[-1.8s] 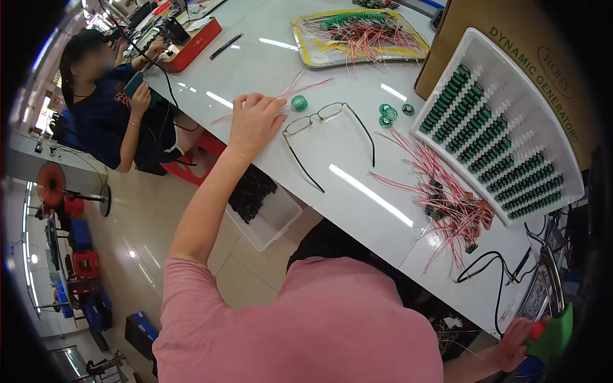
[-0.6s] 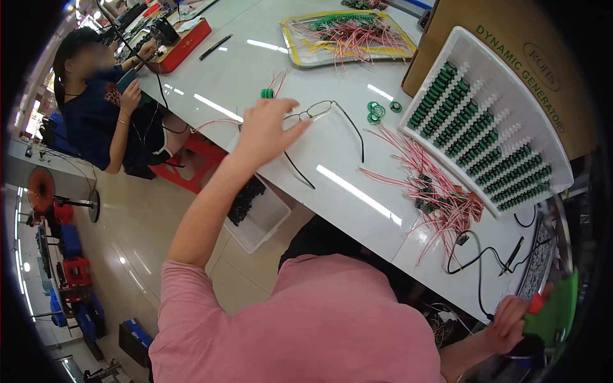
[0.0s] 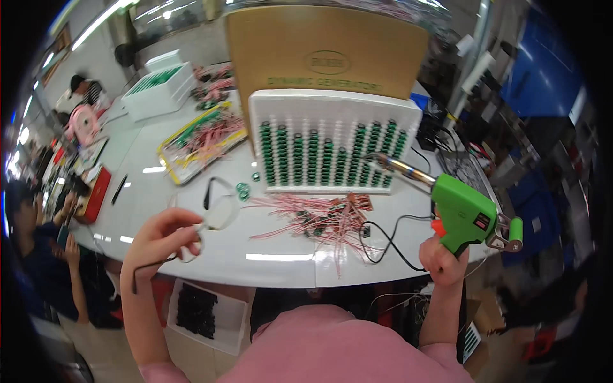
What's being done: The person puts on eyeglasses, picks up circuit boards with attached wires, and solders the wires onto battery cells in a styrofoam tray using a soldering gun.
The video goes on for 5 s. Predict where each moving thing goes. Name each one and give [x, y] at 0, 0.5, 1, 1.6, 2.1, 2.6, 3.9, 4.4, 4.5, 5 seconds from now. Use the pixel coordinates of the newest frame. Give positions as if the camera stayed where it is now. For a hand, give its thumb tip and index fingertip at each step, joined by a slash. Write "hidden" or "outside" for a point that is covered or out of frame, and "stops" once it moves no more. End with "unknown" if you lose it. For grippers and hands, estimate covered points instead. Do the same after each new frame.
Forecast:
green soldering gun: [460, 208] [451, 272] [473, 239] [451, 236] [439, 210] [436, 212] [448, 160] [434, 145] [437, 156] [451, 191]
metal-framed eyeglasses: [204, 227] outside [389, 353] [398, 331] hidden hidden hidden hidden hidden hidden
left hand: [192, 231]/[197, 224] outside [355, 366]/[379, 347] [340, 372]/[353, 346] [345, 339]/[370, 341] [216, 308]/[245, 289] [293, 130]/[293, 131] [287, 138]/[280, 133] [293, 150]/[283, 142] [362, 187]/[358, 183]
right hand: [436, 252]/[438, 209] [419, 296]/[423, 266] [446, 269]/[450, 233] [426, 263]/[428, 230] [418, 238]/[419, 247] [414, 237]/[417, 237] [425, 167]/[435, 148] [418, 153]/[429, 136] [422, 165]/[432, 148] [432, 200]/[439, 181]

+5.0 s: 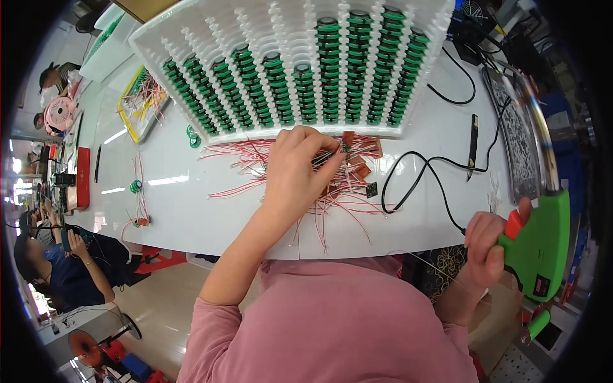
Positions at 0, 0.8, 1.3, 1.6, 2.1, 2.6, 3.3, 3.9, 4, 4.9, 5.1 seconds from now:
green soldering gun: [542, 241] [542, 254] [507, 200] [498, 178] [501, 177] [519, 193] [569, 221] [549, 154] [545, 138] [533, 101] [533, 115]
small circuit board with wires: [337, 153] [390, 251] [393, 215] [379, 213] [405, 222] [396, 230] [333, 150] [303, 29] [298, 24] [301, 28] [305, 33]
left hand: [339, 156]/[331, 147] [395, 284]/[412, 220] [403, 238]/[410, 196] [395, 223]/[399, 207] [423, 231]/[423, 224] [427, 240]/[427, 224] [392, 149]/[399, 144] [317, 11]/[322, 18] [312, 7]/[317, 15] [296, 29]/[294, 19] [299, 33]/[299, 23]
right hand: [496, 252]/[521, 184] [453, 279]/[505, 204] [432, 235]/[439, 220] [429, 218]/[433, 210] [434, 222]/[464, 158] [443, 215]/[450, 210] [498, 228]/[529, 138] [494, 148]/[498, 144] [482, 135]/[487, 131] [464, 96]/[466, 102] [459, 106]/[463, 115]

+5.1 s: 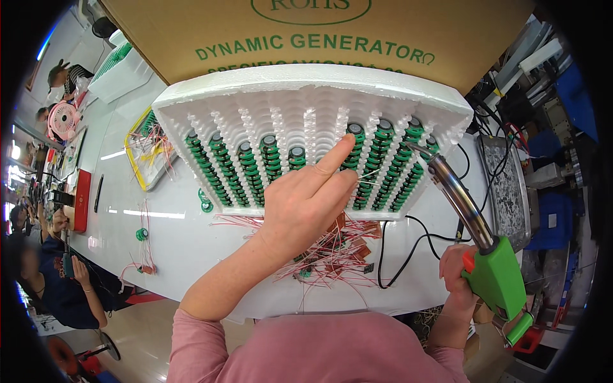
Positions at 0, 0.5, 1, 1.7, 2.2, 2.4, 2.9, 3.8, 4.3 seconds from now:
green soldering gun: [498, 273] [488, 271] [483, 265] [466, 247] [455, 242] [445, 241] [441, 239] [446, 238] [447, 238]
small circuit board with wires: [349, 190] [347, 196] [313, 192] [301, 187] [298, 189] [296, 190] [291, 190] stops
left hand: [342, 185]/[345, 179] [334, 187]/[340, 185] [323, 165]/[326, 167] [308, 158]/[315, 163] [306, 160]/[310, 165] unknown
right hand: [449, 265]/[450, 266] [439, 265]/[444, 260] [445, 261]/[440, 258] [440, 244]/[436, 233] [436, 237]/[421, 250] [417, 245]/[407, 249] [411, 244]/[406, 252] [408, 249]/[410, 249] [402, 255]/[408, 235]

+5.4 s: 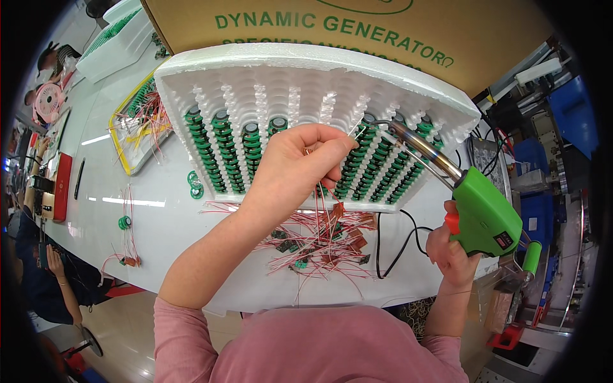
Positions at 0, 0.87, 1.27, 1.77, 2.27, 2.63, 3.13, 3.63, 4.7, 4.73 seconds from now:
green soldering gun: [484, 211] [479, 208] [479, 212] [471, 221] [463, 229] [455, 240] stops
small circuit board with wires: [319, 172] [321, 172] [321, 173] [318, 174] [312, 177] [301, 179] [296, 182] [292, 185] hidden hidden
left hand: [350, 143]/[351, 147] [353, 140]/[355, 145] [351, 139]/[354, 146] [348, 141]/[351, 148] [344, 145]/[344, 151] [329, 152]/[332, 157] unknown
right hand: [452, 244]/[445, 199] [448, 242]/[443, 206] [443, 242]/[440, 217] [433, 243]/[438, 213] [420, 241]/[432, 218] [417, 246]/[429, 221] [418, 250]/[431, 227] [409, 250]/[423, 236] [431, 246]/[422, 233] [428, 249]/[421, 231]

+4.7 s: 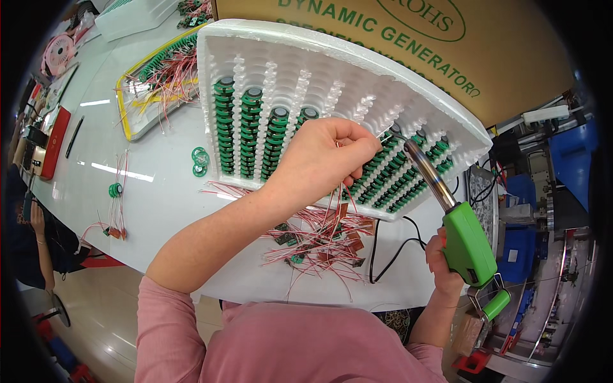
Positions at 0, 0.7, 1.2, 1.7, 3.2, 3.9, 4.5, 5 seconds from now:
green soldering gun: [466, 241] [487, 242] [488, 242] [491, 240] hidden [505, 242] [529, 282] [521, 299]
small circuit board with wires: hidden [350, 166] [354, 164] [359, 164] [362, 163] [386, 149] [408, 182] [395, 197]
right hand: [444, 248]/[438, 232] [456, 263]/[454, 224] [458, 263]/[456, 223] [462, 260]/[459, 222] unknown

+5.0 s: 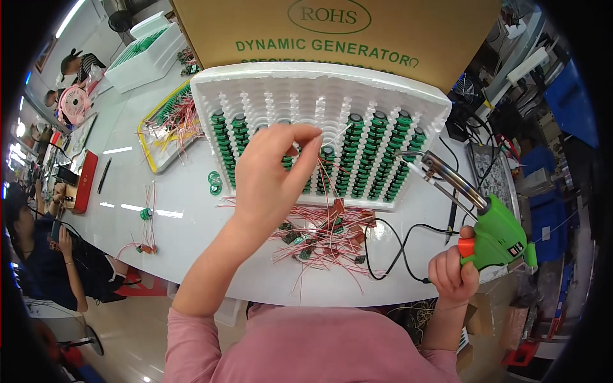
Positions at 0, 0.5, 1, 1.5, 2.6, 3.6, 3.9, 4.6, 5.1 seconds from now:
green soldering gun: [496, 233] [492, 193] [495, 187] [495, 190] [450, 191] [445, 174] [444, 172] [445, 178] [441, 181]
small circuit board with wires: [308, 156] [333, 139] [340, 138] [334, 132] [343, 115] stops
left hand: [316, 146]/[313, 137] [353, 127]/[348, 119] [367, 126]/[363, 113] [362, 121]/[359, 118] [332, 115]/[332, 112] stops
right hand: [472, 263]/[460, 224] [471, 220]/[458, 188] [475, 212]/[461, 182] [471, 212]/[460, 191] [413, 199]/[419, 188] [415, 194]/[417, 167] [416, 193]/[416, 167] [423, 195]/[415, 177] [410, 194]/[413, 185]

